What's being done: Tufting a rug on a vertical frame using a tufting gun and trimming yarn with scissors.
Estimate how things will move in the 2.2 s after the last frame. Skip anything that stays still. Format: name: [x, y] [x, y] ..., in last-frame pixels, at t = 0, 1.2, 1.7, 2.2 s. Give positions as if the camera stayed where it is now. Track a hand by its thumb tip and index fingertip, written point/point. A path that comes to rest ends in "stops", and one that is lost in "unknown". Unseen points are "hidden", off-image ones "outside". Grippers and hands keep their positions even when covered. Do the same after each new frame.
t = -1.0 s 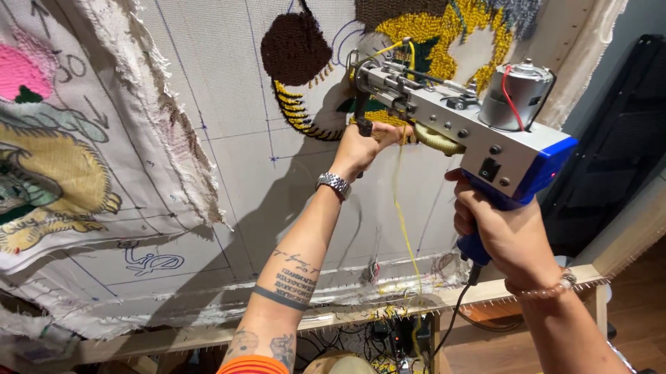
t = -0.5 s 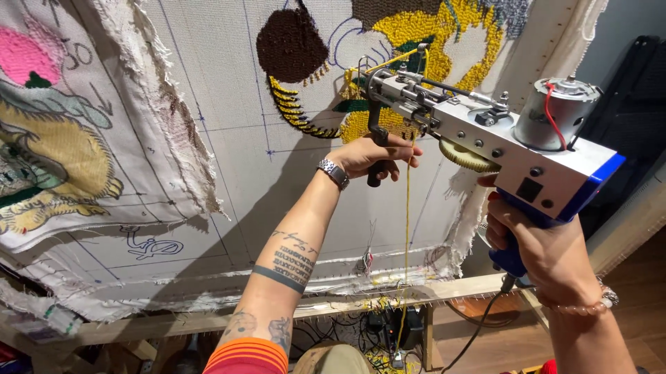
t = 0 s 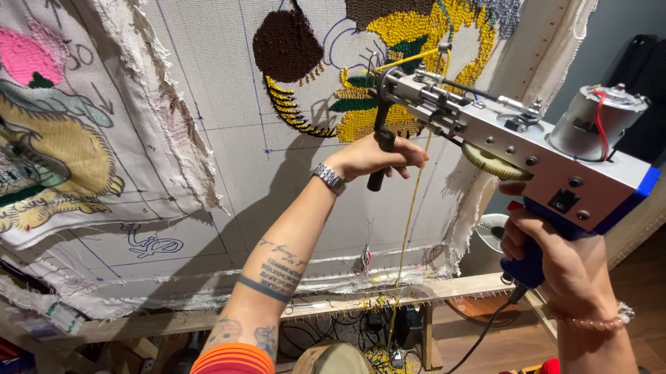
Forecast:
silver and blue tufting gun: [522, 158] [515, 167] [529, 175] [522, 174]
left hand: [417, 160]/[424, 158] [342, 65]/[338, 72] [345, 66]/[342, 71] [339, 73]/[348, 69]
right hand: [517, 215]/[505, 199] [504, 220]/[501, 218] [519, 228]/[511, 212] [513, 226]/[511, 219]

